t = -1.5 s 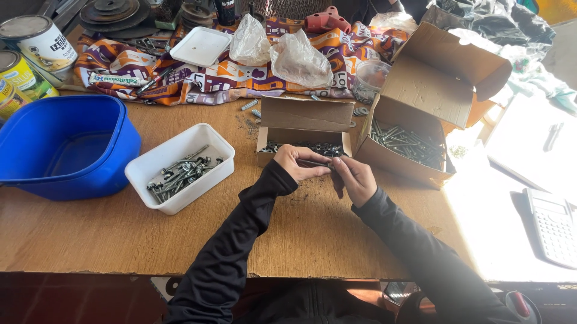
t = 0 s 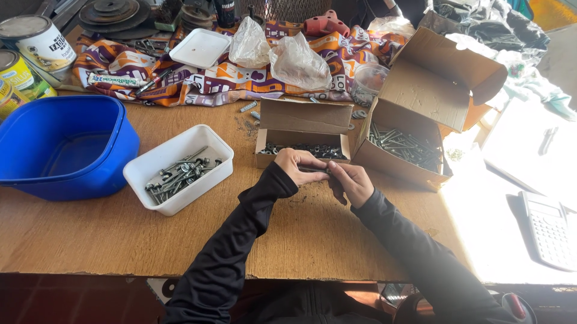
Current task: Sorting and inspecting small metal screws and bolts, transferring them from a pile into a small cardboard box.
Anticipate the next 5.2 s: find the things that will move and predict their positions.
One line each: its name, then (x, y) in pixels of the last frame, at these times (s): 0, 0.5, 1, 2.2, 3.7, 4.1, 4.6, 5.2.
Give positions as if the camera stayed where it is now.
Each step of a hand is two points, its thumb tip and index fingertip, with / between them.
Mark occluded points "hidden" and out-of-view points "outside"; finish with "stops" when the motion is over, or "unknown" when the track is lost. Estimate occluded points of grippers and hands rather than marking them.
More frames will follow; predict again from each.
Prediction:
long metal screw with washer: (317, 169) (317, 160) (319, 164) (325, 159) (182, 171) hidden hidden hidden
left hand: (327, 178)/(329, 165) (322, 167)/(323, 156) (319, 151)/(313, 173) (319, 150)/(311, 178) (191, 169)/(188, 165) (292, 149)/(294, 148) (293, 151)/(296, 155) (306, 140)/(306, 138)
right hand: (333, 162)/(325, 180) (341, 156)/(331, 171) (327, 169)/(329, 161) (334, 163)/(337, 147) (395, 148)/(399, 136) (394, 157)/(393, 145) (397, 155)/(396, 142) (402, 154)/(393, 149)

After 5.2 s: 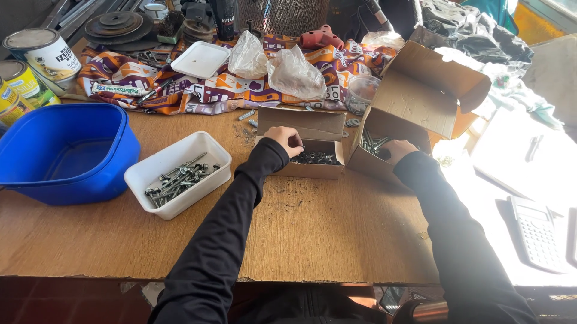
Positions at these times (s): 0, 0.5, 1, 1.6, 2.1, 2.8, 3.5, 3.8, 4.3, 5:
long metal screw: hidden hidden (348, 141) (333, 160) (336, 154) (333, 157) (327, 153) stops
small black and silver washer: (302, 147) (310, 145) (316, 146) (318, 157) (319, 151) (318, 155) stops
left hand: (302, 147)/(302, 146) (314, 149)/(310, 140) (320, 145)/(318, 142) (322, 151)/(321, 152) (322, 154)/(319, 145) (319, 159)/(318, 149) stops
right hand: (395, 161)/(386, 156) (412, 154)/(406, 150) (340, 148)/(347, 134) (335, 160)/(332, 154) (340, 155)/(337, 151) (336, 160)/(333, 162) (342, 152)/(336, 151) (343, 150)/(336, 163) (333, 156)/(332, 153) (337, 156)/(335, 153)

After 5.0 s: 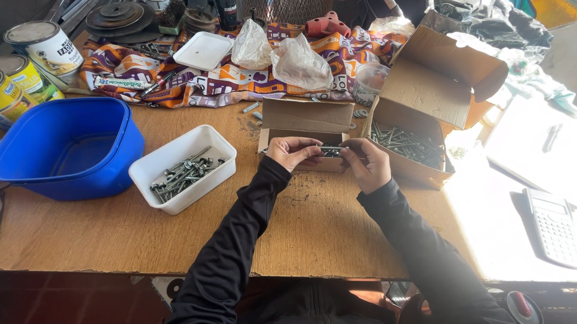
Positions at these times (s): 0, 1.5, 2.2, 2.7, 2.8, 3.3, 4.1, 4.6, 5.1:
left hand: (322, 150)/(321, 143) (320, 149)/(320, 145) (320, 151)/(321, 147) (325, 157)/(324, 153) (325, 157)/(324, 153) (321, 154)/(321, 150) (326, 160)/(325, 154) (322, 153)/(321, 150) (327, 161)/(326, 154)
right hand: (343, 149)/(342, 146) (340, 155)/(340, 160) (341, 155)/(338, 155) (345, 151)/(344, 165) (350, 147)/(345, 170) (340, 153)/(338, 163) (349, 149)/(343, 171) (338, 156)/(336, 157) (347, 149)/(343, 168)

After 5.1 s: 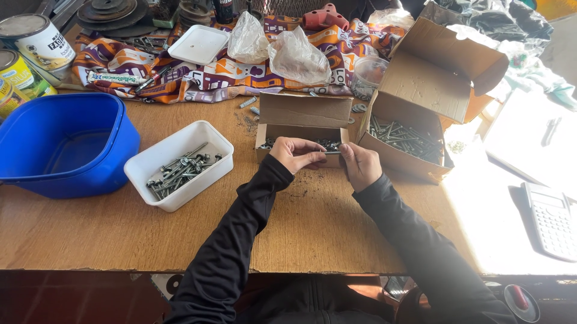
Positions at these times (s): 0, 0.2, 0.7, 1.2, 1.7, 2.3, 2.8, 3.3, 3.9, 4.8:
right hand: (346, 144)/(342, 163) (338, 149)/(335, 152) (349, 141)/(343, 164) (340, 147)/(336, 151) (345, 143)/(341, 171) (341, 148)/(337, 150) (343, 144)/(337, 162) (344, 145)/(338, 164) (341, 148)/(337, 164) (338, 155)/(334, 155)

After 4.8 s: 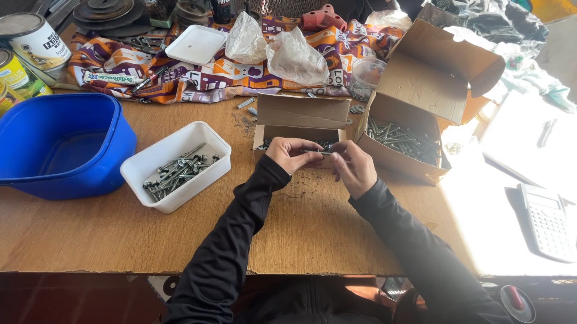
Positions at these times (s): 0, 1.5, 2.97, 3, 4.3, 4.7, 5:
long metal screw: (319, 152) (318, 153) (316, 156) (317, 157) (331, 154) (329, 154) (325, 155)
left hand: (322, 155)/(322, 147) (322, 156)/(321, 148) (324, 160)/(323, 152) (325, 161)/(324, 153) (320, 147)/(311, 159) (321, 147)/(311, 161) (324, 149)/(316, 162)
right hand: (336, 155)/(332, 155) (336, 153)/(331, 164) (333, 155)/(331, 167) (335, 152)/(331, 171) (324, 160)/(327, 147) (327, 158)/(328, 149) (331, 153)/(323, 161)

